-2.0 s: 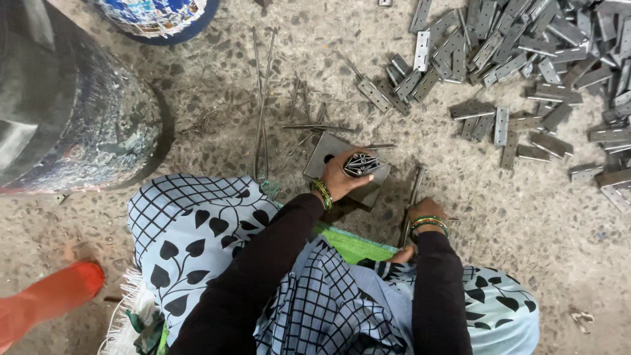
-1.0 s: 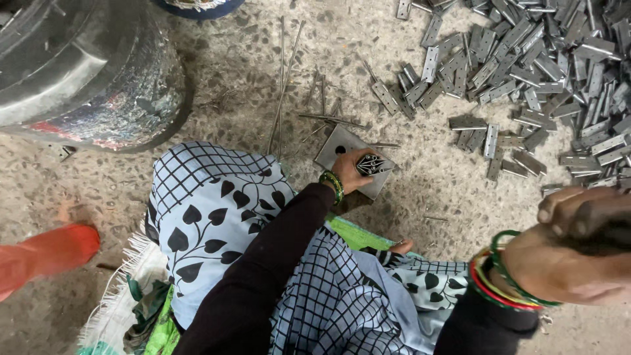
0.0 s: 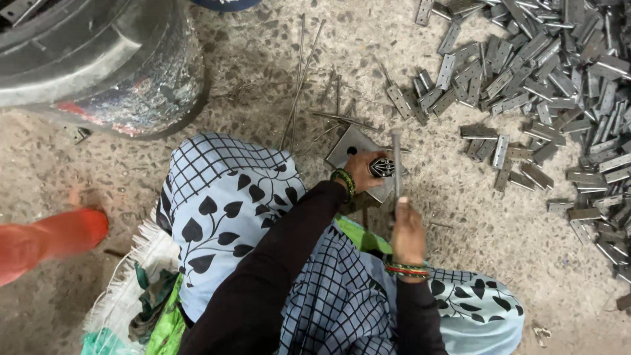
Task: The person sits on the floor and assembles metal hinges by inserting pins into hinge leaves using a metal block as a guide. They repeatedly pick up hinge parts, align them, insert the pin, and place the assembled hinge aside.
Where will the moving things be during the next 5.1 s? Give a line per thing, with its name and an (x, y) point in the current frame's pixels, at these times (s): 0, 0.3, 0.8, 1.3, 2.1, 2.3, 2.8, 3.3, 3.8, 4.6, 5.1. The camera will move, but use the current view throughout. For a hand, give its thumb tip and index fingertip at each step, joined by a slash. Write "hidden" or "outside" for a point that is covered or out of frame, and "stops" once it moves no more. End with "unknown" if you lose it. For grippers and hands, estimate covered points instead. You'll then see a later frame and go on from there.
metal hammer: (397, 176) (538, 266) (475, 195) (421, 199) (401, 193) stops
bunch of steel hinges: (382, 168) (382, 167) (383, 171) (366, 161) hidden hidden hidden hidden hidden hidden hidden
steel hinge: (503, 176) (503, 176) (503, 176) (503, 176) (503, 176) (503, 176) (490, 172) (458, 145) (389, 160) (344, 175) (352, 170)
left hand: (384, 182)/(386, 161) (383, 182)/(389, 164) (384, 184)/(390, 164) (374, 163)/(367, 157) (287, 80)/(249, 46) (232, 84)/(199, 61) outside (157, 14)/outside (352, 166)/(347, 159) (346, 170)/(344, 167) (350, 167)/(348, 163)
right hand: (408, 206)/(398, 214) (464, 238)/(447, 222) (432, 216)/(415, 214) (418, 214)/(418, 225) (469, 201)/(473, 198) (495, 189)/(505, 187) (485, 182)/(505, 186) (471, 167)/(470, 157) (393, 182)/(392, 182) (366, 193)/(363, 189) (377, 184)/(372, 180)

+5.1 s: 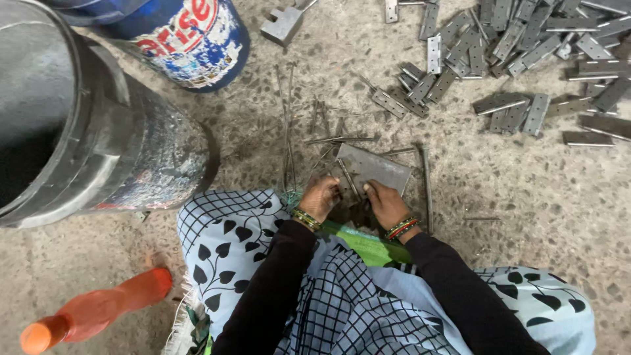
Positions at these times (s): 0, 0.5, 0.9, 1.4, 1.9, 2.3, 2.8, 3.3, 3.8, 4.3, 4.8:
steel hinge: (347, 179) (338, 192) (339, 182) (340, 176) (330, 183) (333, 185) (336, 184) hidden hidden hidden hidden
steel hinge: (500, 103) (500, 103) (491, 103) (464, 143) (366, 163) (352, 179) (353, 177) (346, 187) (336, 187) (336, 189) (337, 183)
steel hinge: (535, 114) (535, 114) (535, 114) (535, 114) (535, 114) (535, 114) (535, 114) (535, 114) (465, 155) (379, 171) (361, 176)
left hand: (337, 179)/(335, 175) (336, 173)/(344, 172) (341, 161)/(349, 161) (340, 168)/(346, 163) (338, 174)/(343, 175) (347, 177)/(342, 184) (347, 177)/(344, 180) (334, 166)/(344, 169) (336, 169)/(341, 173) (339, 169)/(341, 171) (346, 171)/(341, 174)
right hand: (365, 188)/(364, 184) (474, 117)/(501, 107) (486, 106)/(523, 91) (454, 152)/(469, 147) (380, 172)/(380, 158) (356, 192)/(357, 175) (363, 183)/(367, 180) (364, 177)/(364, 169) (451, 159)/(467, 170) (376, 168)/(384, 163) (371, 179)/(376, 181)

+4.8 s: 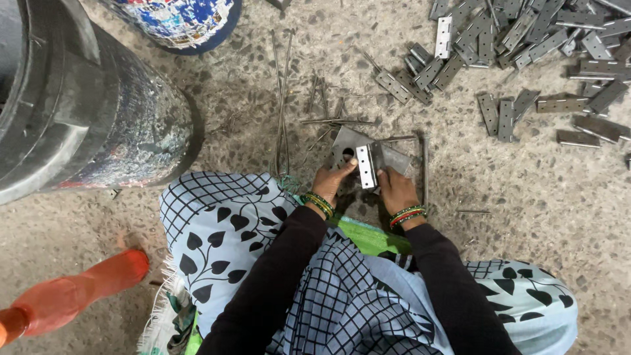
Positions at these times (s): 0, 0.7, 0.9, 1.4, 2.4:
steel hinge: (367, 166) (350, 163) (350, 161) (349, 169) hidden
steel hinge: (506, 120) (510, 103) (500, 115) (438, 130) (345, 166)
left hand: (357, 164)/(346, 163) (355, 165)/(356, 165) (357, 163)/(358, 163) (359, 166)/(359, 163) (353, 164)/(351, 165)
right hand: (381, 172)/(384, 173) (478, 122)/(502, 108) (487, 136)/(514, 128) (418, 155)/(432, 136) (404, 145)/(410, 137)

